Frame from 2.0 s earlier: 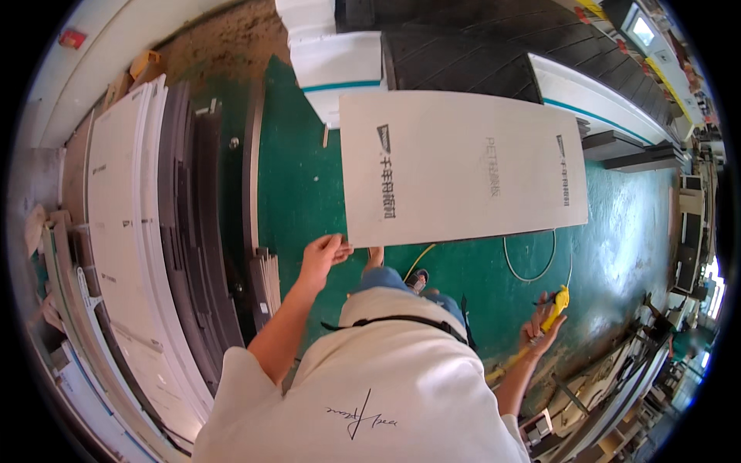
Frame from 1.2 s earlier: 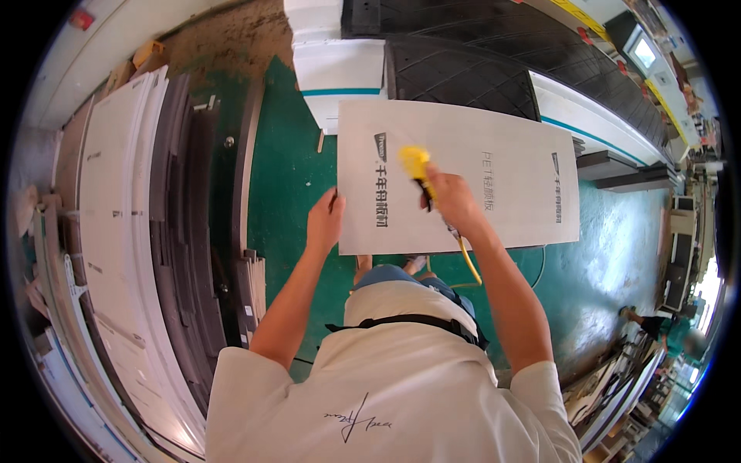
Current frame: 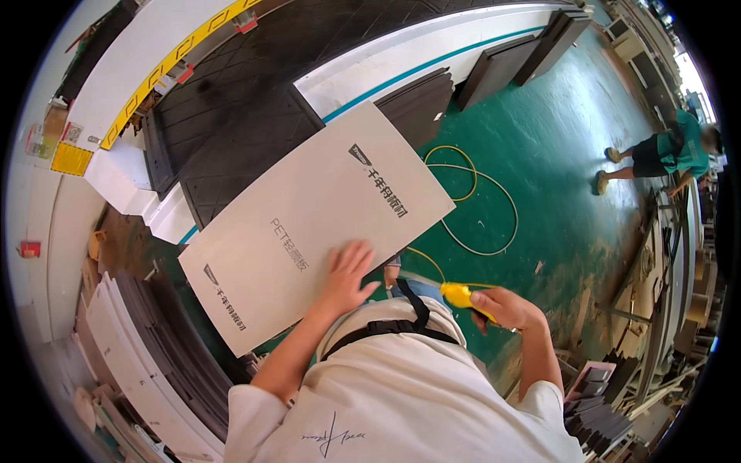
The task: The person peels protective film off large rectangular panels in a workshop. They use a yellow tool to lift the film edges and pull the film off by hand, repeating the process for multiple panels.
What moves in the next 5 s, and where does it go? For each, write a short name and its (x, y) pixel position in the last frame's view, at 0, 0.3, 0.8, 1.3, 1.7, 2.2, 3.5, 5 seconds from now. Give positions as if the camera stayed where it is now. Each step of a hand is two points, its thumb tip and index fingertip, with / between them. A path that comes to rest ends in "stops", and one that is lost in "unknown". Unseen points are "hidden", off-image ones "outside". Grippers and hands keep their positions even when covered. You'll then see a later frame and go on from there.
large white panel with printed film: (307, 231) (304, 229) (297, 228) (233, 165) (241, 152) (241, 143) (244, 162) (316, 229)
yellow air blow gun with hose: (460, 296) (457, 280) (343, 331) (221, 320) (254, 294) (355, 151) (447, 246) (205, 347)
left hand: (373, 285)/(369, 254) (270, 341)/(256, 314) (244, 345)/(240, 316) (151, 211)/(139, 200) (154, 197)/(138, 194) (152, 197)/(133, 196) (134, 274)/(123, 255) (219, 333)/(229, 336)
right hand: (481, 281)/(478, 303) (473, 282)/(474, 300) (357, 341)/(353, 327) (233, 331)/(221, 305) (266, 294)/(270, 284) (358, 159)/(335, 186) (454, 241)/(456, 265) (252, 166)/(252, 154)

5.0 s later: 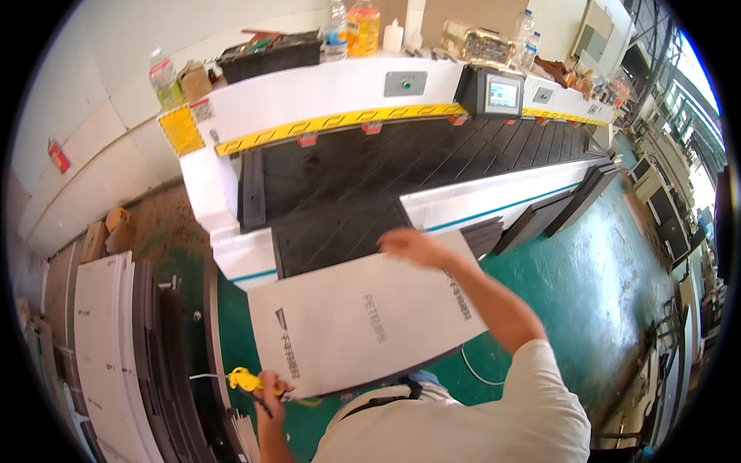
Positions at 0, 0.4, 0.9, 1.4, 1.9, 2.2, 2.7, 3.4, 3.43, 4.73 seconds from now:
yellow air blow gun with hose: (244, 381) (216, 374) (243, 389) (325, 295) (346, 283) (345, 283) (347, 283) (343, 277) (343, 276) (335, 279)
small metal scraper blade: (445, 54) (445, 54) (437, 75) (458, 222) (453, 231) (460, 246) (469, 260) (461, 235) (458, 233) hidden
left hand: (269, 375)/(275, 381) (219, 373)/(231, 374) (263, 379)/(260, 379) (333, 303)/(328, 291) (354, 291)/(343, 268) (353, 291)/(341, 268) (355, 290)/(343, 268) (351, 287)/(343, 266) (351, 287)/(343, 266) (343, 291)/(335, 269)
right hand: (386, 252)/(382, 243) (451, 77)/(451, 69) (447, 78)/(448, 75) (463, 229)/(459, 225) (463, 234)/(459, 233) (470, 244)/(463, 243) (480, 257)/(474, 257) (469, 245)/(463, 243) (465, 242)/(460, 240) (515, 336)/(512, 333)

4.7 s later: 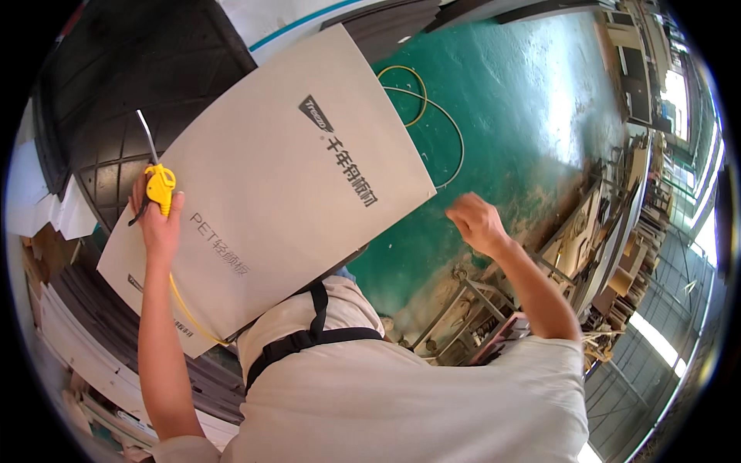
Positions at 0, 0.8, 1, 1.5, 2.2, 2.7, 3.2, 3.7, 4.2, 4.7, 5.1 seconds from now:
large white panel with printed film: (255, 197) (255, 197) (255, 197) (255, 197) (255, 197) (260, 211) (266, 206) (264, 212) (281, 207) (283, 217) (285, 219)
yellow air blow gun with hose: (160, 186) (173, 192) (173, 191) (175, 190) (167, 185) (130, 331) (148, 313) (150, 319) (150, 320) (143, 335) (146, 335)
small metal scraper blade: hidden (368, 20) (357, 26) (318, 44) hidden hidden hidden hidden (257, 87) (367, 24) (334, 34)
left hand: (176, 196)/(153, 171) (188, 199)/(157, 170) (188, 198)/(157, 169) (190, 197)/(159, 168) (178, 195)/(157, 174) (140, 321)/(143, 316) (158, 307)/(165, 305) (159, 309)/(166, 308) (161, 310)/(165, 305) (152, 320)/(158, 318) (155, 322)/(162, 317)
right hand: (454, 216)/(450, 212) (371, 24)/(375, 21) (355, 31)/(362, 27) (315, 48)/(315, 46) (186, 149)/(183, 149) (313, 50)/(316, 49) (193, 127)/(190, 125) (179, 145)/(179, 144) (255, 92)/(260, 83) (366, 25)/(375, 21) (300, 56)/(304, 50)

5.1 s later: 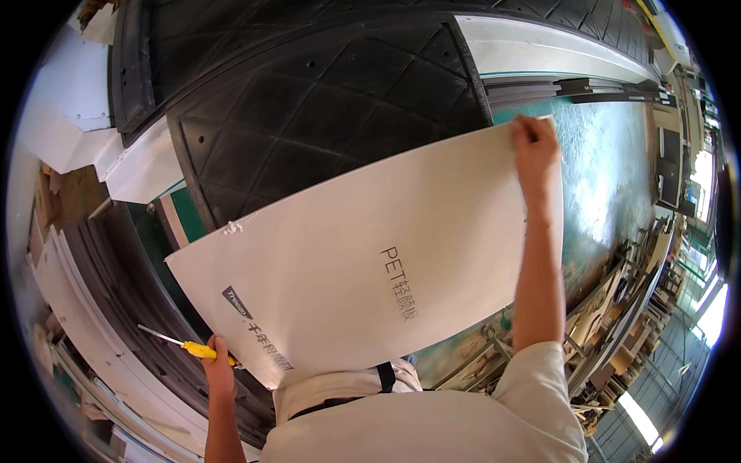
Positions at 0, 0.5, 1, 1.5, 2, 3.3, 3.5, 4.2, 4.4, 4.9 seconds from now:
large white panel with printed film: (394, 257) (395, 257) (379, 272) (360, 283) (360, 291) (345, 297) (349, 296) (338, 291) (322, 291) (312, 290)
yellow air blow gun with hose: (199, 350) (204, 346) (213, 334) (219, 328) (226, 325) (222, 327) (223, 325) (261, 367) (259, 371) (255, 368)
small metal scraper blade: (533, 113) (510, 117) hidden hidden hidden hidden hidden (163, 242) (163, 244) (237, 342)
left hand: (218, 338)/(224, 333) (223, 336)/(227, 328) (233, 326)/(240, 319) (239, 324)/(247, 315) (245, 325)/(252, 316) (241, 323)/(248, 316) (242, 321)/(247, 315) (271, 361)/(273, 351) (267, 360)/(266, 353) (263, 360)/(262, 354)
right hand: (514, 123)/(516, 118) (502, 127)/(506, 124) (226, 223)/(224, 227) (250, 211)/(249, 209) (202, 242)/(201, 240) (253, 212)/(259, 209) (269, 206)/(273, 204) (172, 248)/(169, 242) (170, 244)/(168, 240) (237, 328)/(230, 330)

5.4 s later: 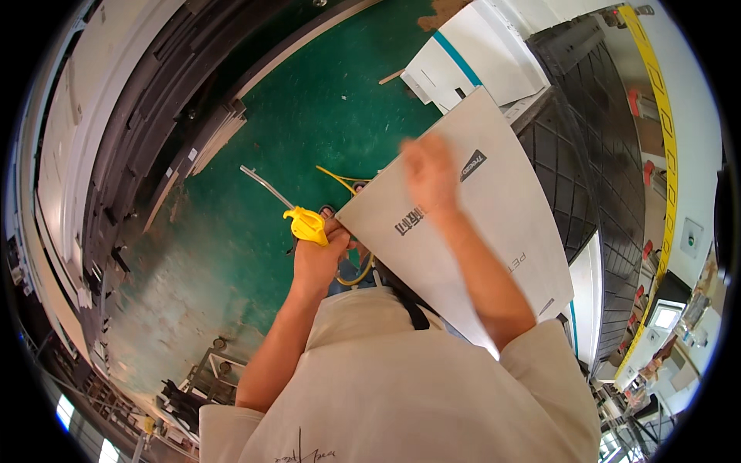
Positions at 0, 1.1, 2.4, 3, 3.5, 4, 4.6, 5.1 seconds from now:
large white panel with printed film: (486, 231) (477, 254) (477, 254) (474, 257) (473, 262) (482, 273) (504, 285) (516, 280)
yellow air blow gun with hose: (307, 226) (267, 293) (280, 287) (374, 172) (370, 176) hidden hidden hidden
small metal scraper blade: hidden (298, 273) (341, 248) (329, 254) hidden hidden (472, 322) (491, 332)
left hand: (347, 235)/(349, 224) (283, 297)/(283, 289) (304, 292)/(299, 287) (380, 220)/(370, 209) (386, 224)/(361, 211) (380, 220)/(351, 206) (416, 272)/(391, 274) (411, 261)/(389, 266)
right hand: (411, 155)/(408, 151) (317, 255)/(317, 257) (356, 246)/(351, 248) (355, 249)/(353, 253) (382, 271)/(378, 269) (463, 323)/(453, 325) (484, 322)/(476, 326) (475, 314)/(470, 314)

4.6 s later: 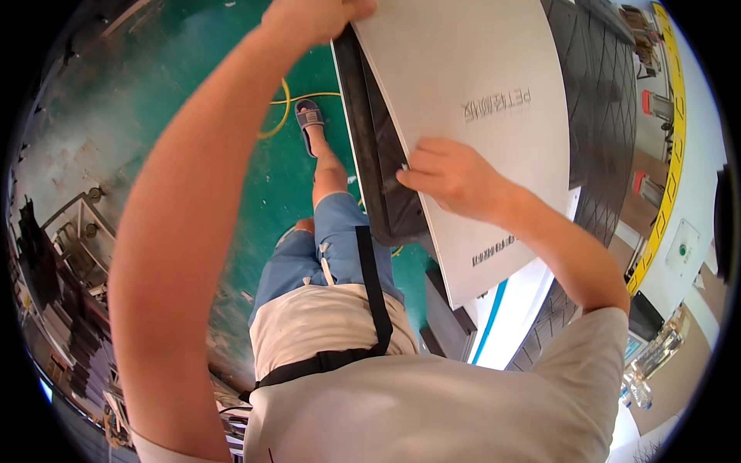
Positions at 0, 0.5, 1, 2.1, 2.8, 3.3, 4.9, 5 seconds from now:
large white panel with printed film: (486, 110) (501, 125) (495, 203) (507, 178) (503, 115) (516, 115) (536, 86) (536, 86)
yellow air blow gun with hose: hidden hidden hidden (290, 339) (315, 285) (325, 273) (509, 38) (506, 49)
small metal scraper blade: (405, 169) (425, 225) (437, 266) (469, 296) (459, 303) (487, 271) hidden hidden
left hand: (359, 8)/(319, 12) outside/(323, 4) (404, 108)/(358, 113) (292, 331)/(289, 314) (307, 296)/(274, 281) (323, 298)/(278, 266) (533, 43)/(489, 48) (521, 31)/(479, 35)
right hand: (425, 182)/(410, 175) (421, 138)/(414, 131) (450, 276)/(446, 275) (468, 304)/(471, 299) (458, 303)/(455, 294) (488, 275)/(479, 266) (480, 36)/(475, 36) (475, 42)/(465, 40)

